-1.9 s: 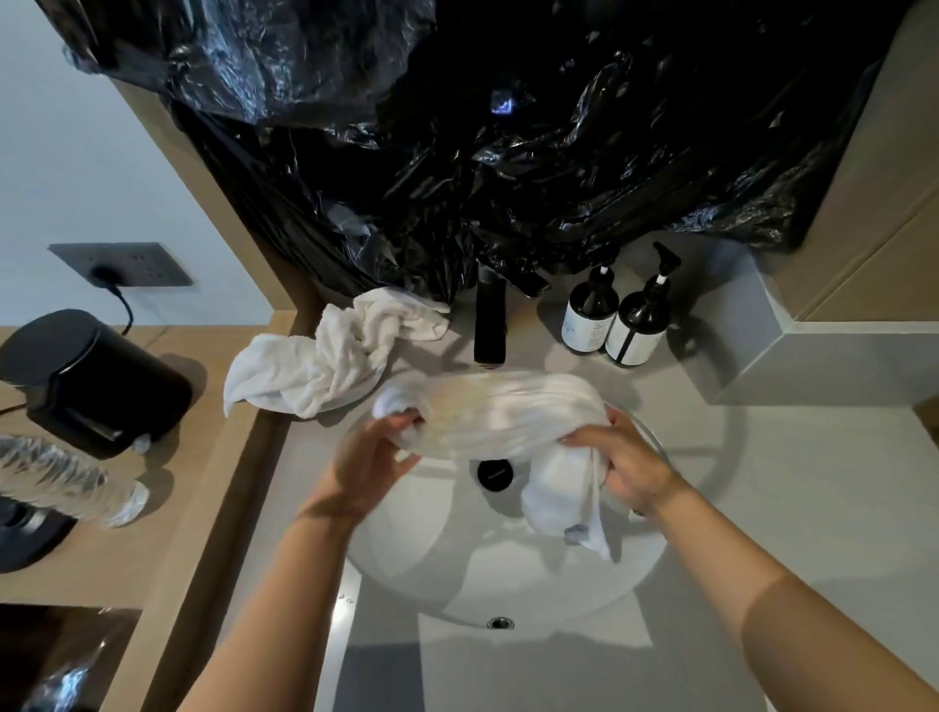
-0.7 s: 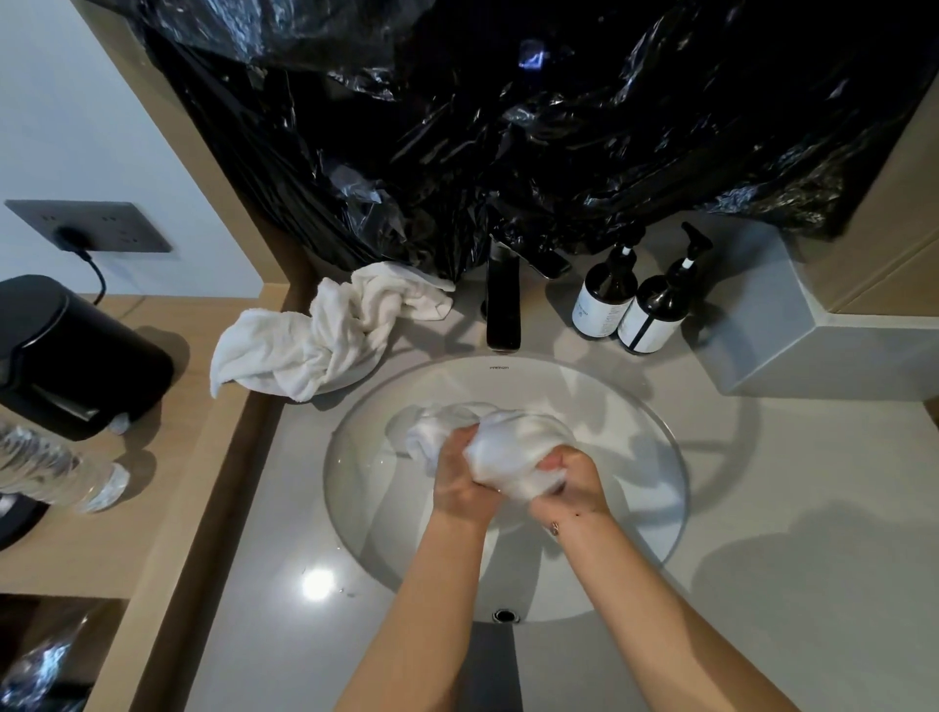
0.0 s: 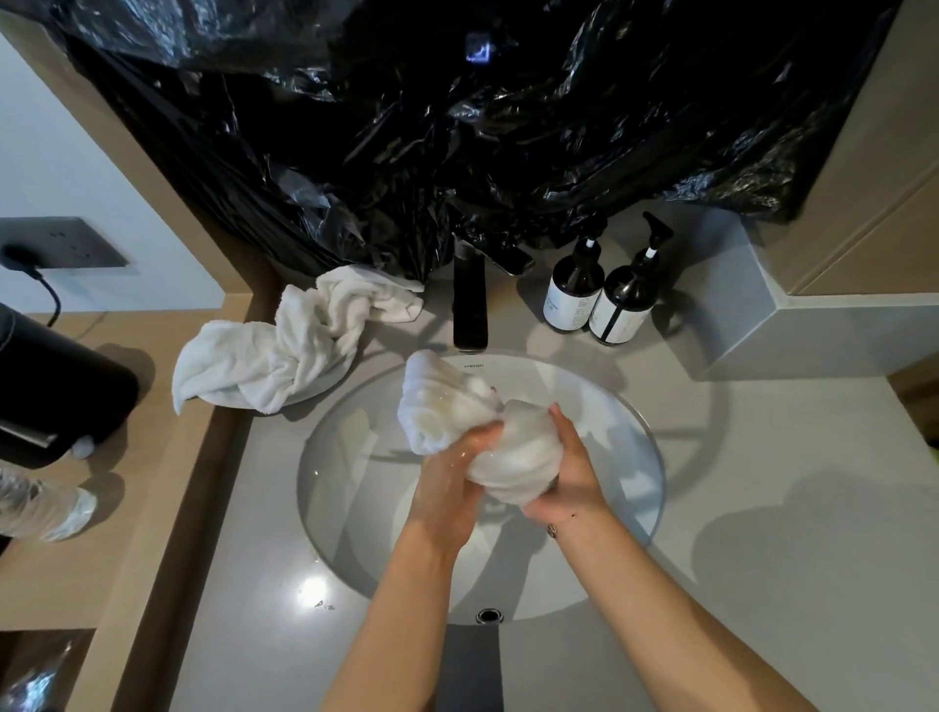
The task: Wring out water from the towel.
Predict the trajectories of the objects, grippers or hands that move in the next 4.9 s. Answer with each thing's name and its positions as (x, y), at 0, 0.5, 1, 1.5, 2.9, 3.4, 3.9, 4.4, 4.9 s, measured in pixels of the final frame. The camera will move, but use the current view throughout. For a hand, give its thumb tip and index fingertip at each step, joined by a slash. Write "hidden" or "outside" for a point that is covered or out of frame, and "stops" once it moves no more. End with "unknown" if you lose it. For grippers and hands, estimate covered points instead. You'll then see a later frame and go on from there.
white towel: (484, 433) (476, 452) (488, 445) (476, 449) (501, 442) (504, 446) (469, 425) (527, 469) (509, 456)
right hand: (545, 405)/(498, 415) (488, 466)/(477, 457) (539, 398)/(507, 421) (497, 513)/(518, 406) (517, 501)/(508, 444) (512, 503)/(507, 497) (527, 439)/(536, 424) (534, 428)/(540, 405) (534, 491)/(541, 486)

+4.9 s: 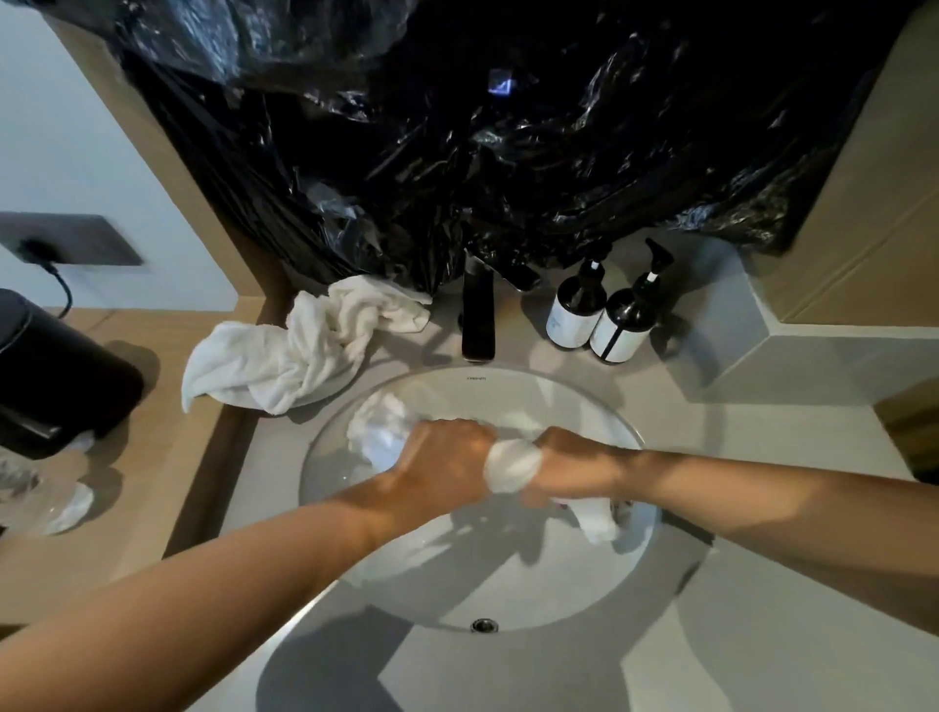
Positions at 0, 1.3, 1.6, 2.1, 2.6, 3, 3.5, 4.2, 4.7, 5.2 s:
white towel: (511, 465) (495, 452) (535, 442) (552, 444) (518, 451) (535, 446) (522, 445) (522, 548) (513, 454) (509, 438)
left hand: (489, 460)/(490, 451) (494, 505)/(493, 417) (525, 501)/(518, 459) (538, 479)/(542, 436) (519, 503)/(515, 417) (527, 512)/(550, 464) (495, 462)/(490, 433) (484, 479)/(485, 468) (487, 466)/(488, 419) (426, 411)/(486, 471)
right hand: (534, 501)/(541, 496) (529, 494)/(542, 484) (566, 481)/(573, 469) (583, 502)/(567, 347) (527, 457)/(525, 433) (536, 411)/(536, 399) (541, 451)/(557, 447) (505, 520)/(496, 512) (510, 488)/(503, 476) (561, 449)/(570, 432)

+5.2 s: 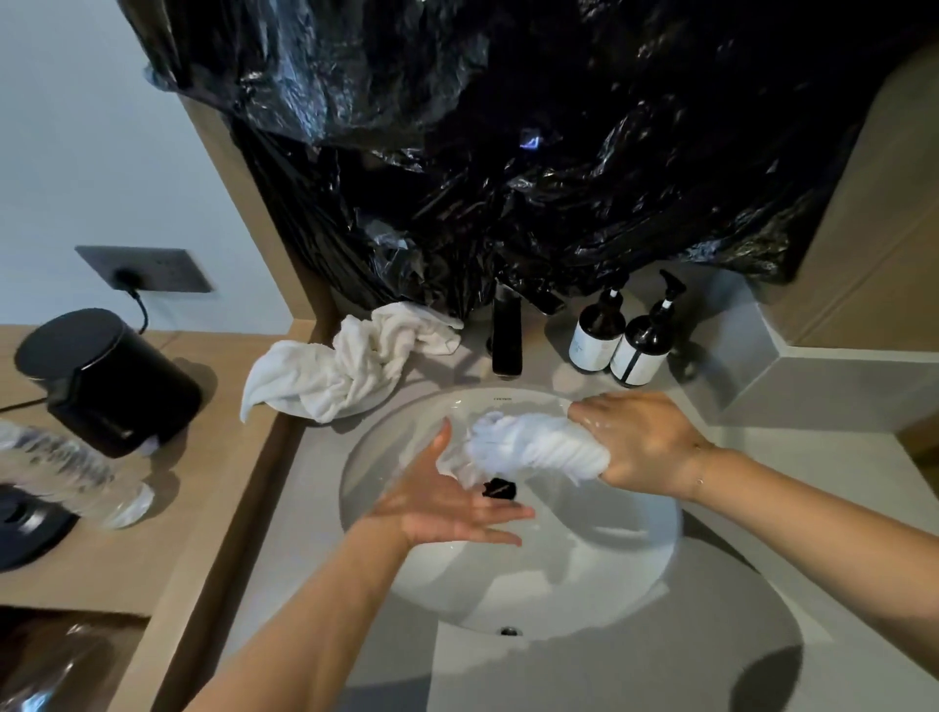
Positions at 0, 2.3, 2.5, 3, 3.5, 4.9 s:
white towel: (536, 445) (560, 509) (546, 535) (551, 528) (518, 473) (537, 545)
right hand: (584, 457)/(591, 439) (527, 501)/(520, 497) (506, 499)/(505, 504) (518, 514)/(516, 509) (568, 472)/(561, 455) (519, 523)/(520, 513)

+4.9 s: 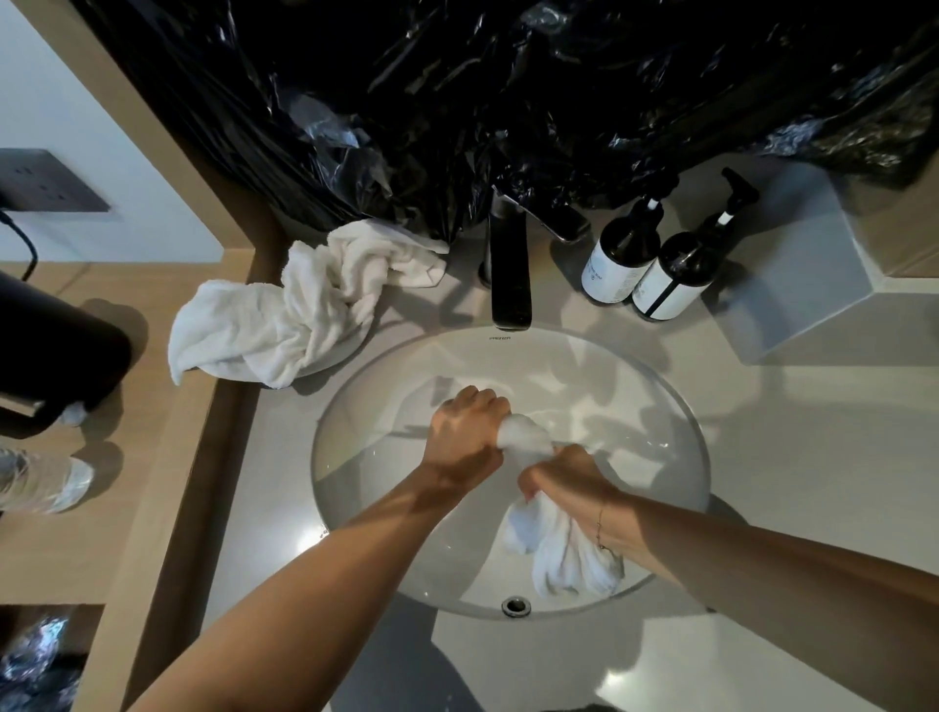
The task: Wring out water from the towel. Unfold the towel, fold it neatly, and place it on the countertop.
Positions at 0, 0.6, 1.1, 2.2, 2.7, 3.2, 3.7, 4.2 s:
white towel: (546, 514) (581, 455) (601, 593) (729, 620) (832, 633) (827, 615) outside outside
left hand: (477, 458)/(494, 435) (517, 449)/(440, 381) (617, 534)/(603, 521) (607, 479)/(623, 485) (677, 566)/(647, 559) (836, 561)/(762, 521) outside unknown
right hand: (525, 491)/(526, 480) (544, 479)/(559, 469) (621, 485)/(583, 485) outside (938, 552)/outside (920, 571)/(926, 581) outside/(894, 585) outside

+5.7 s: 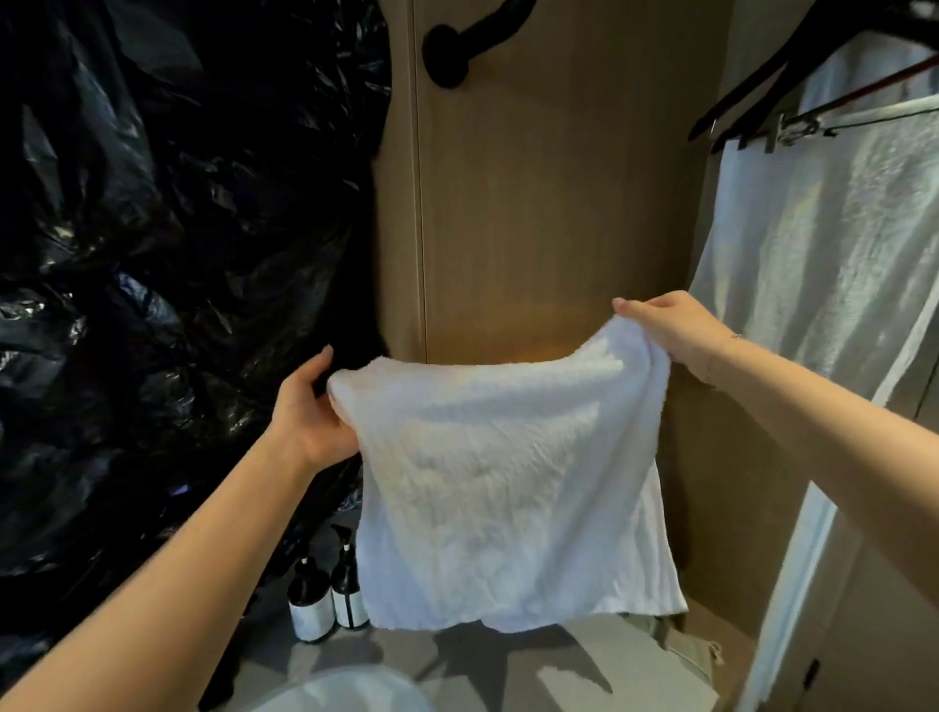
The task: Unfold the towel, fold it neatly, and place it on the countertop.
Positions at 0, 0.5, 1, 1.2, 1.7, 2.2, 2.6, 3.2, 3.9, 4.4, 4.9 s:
white towel: (511, 484) (526, 569) outside outside (525, 672) (504, 473) (466, 439) (477, 468) (471, 487) outside outside
left hand: (348, 354)/(391, 370) (417, 555)/(408, 541) outside outside (399, 570)/(417, 583) (336, 297)/(331, 340) (335, 309)/(329, 299) (335, 335)/(321, 339) (341, 408)/(329, 414) outside outside
right hand: (612, 299)/(613, 324) (599, 367)/(592, 379) outside outside (654, 546)/(635, 567) (674, 309)/(669, 319) (602, 278)/(600, 287) (605, 320)/(607, 322) (657, 388)/(653, 385) (677, 586)/(675, 585) (579, 619)/(578, 600)

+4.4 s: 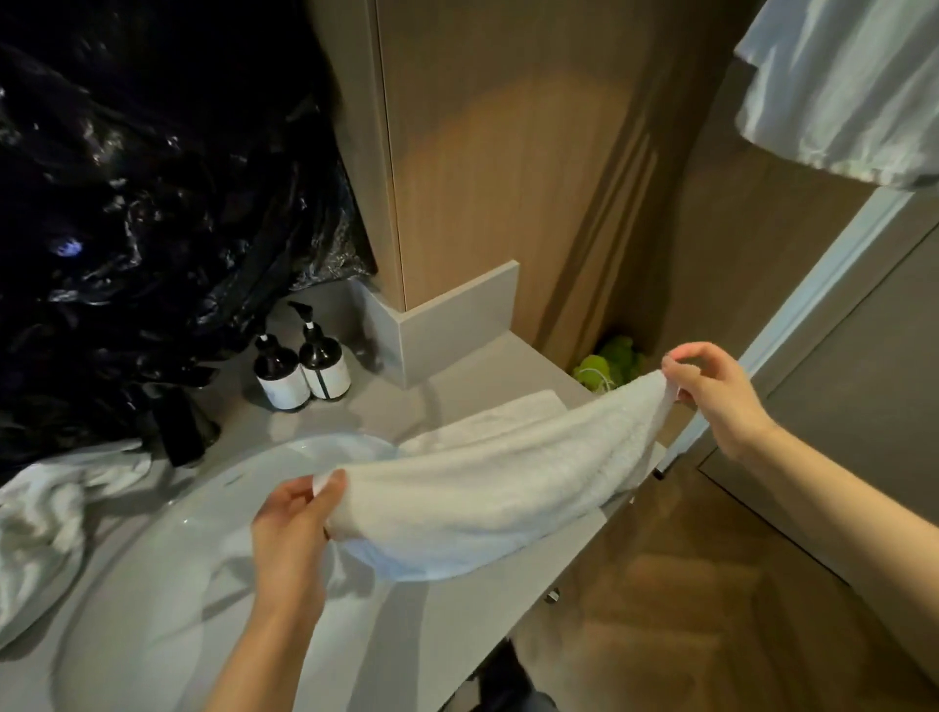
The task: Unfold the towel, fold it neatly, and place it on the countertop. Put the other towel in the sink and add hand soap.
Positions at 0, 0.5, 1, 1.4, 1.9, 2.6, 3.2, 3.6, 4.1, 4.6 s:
white towel: (496, 484) (485, 493) (488, 483) (540, 450) (532, 453) (513, 435) (499, 411) (510, 407) stops
round black drain stopper: (290, 556) (290, 556) (290, 556) (290, 556) (290, 556) (290, 556) (290, 556) (282, 558) stops
left hand: (339, 472)/(331, 483) (353, 472)/(348, 485) (374, 469)/(380, 500) (539, 396)/(531, 381) (533, 456)/(515, 438) (473, 424)/(464, 402) (479, 415)/(462, 410) (305, 510)/(285, 498) (196, 618)/(172, 595) (203, 603)/(189, 584)
right hand: (666, 363)/(664, 362) (552, 394)/(552, 379) (530, 442)/(518, 413) (585, 404)/(563, 411) (581, 430)/(590, 407) (545, 393)/(542, 372) (503, 396)/(494, 382) (374, 483)/(366, 467) (280, 577)/(269, 547) (260, 599)/(288, 557)

